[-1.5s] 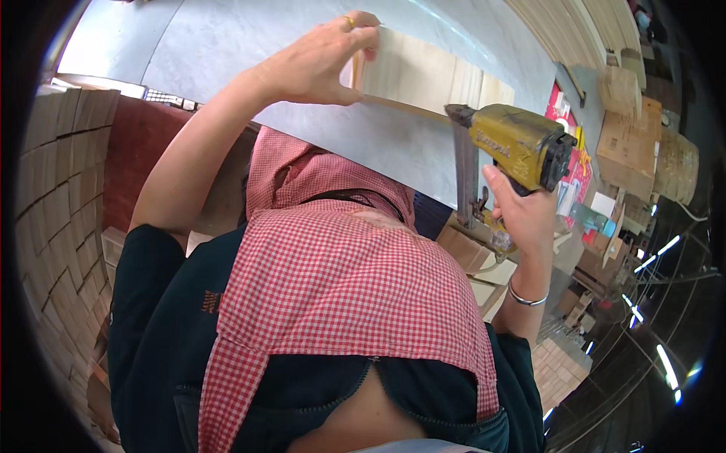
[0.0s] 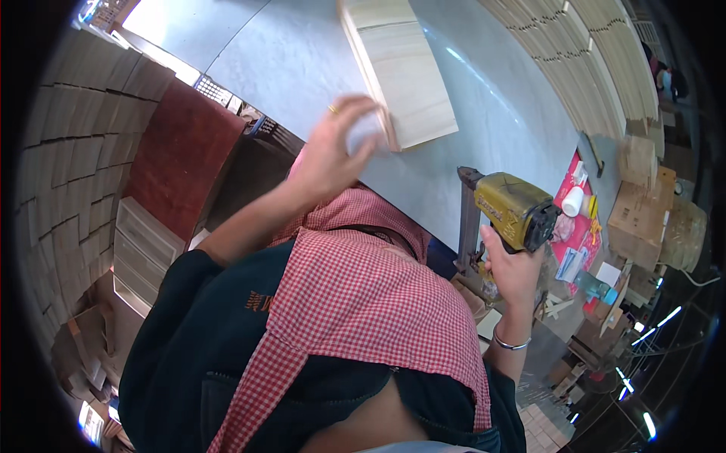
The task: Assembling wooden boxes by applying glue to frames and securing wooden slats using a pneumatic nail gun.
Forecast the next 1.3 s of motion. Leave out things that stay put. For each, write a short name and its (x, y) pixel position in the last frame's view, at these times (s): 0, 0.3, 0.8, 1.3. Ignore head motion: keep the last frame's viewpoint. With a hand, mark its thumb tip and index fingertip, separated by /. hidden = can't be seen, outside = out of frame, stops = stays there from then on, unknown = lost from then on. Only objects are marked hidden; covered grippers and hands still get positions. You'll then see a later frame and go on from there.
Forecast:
yellow pneumatic nail gun: (510, 211) (492, 210) (467, 191) (467, 198)
left hand: (373, 136)/(370, 98) (347, 13)/outside (357, 3)/outside (360, 5)/outside
right hand: (487, 229)/(497, 217) (472, 231)/(480, 219) (443, 212)/(454, 200) (437, 215)/(453, 198)

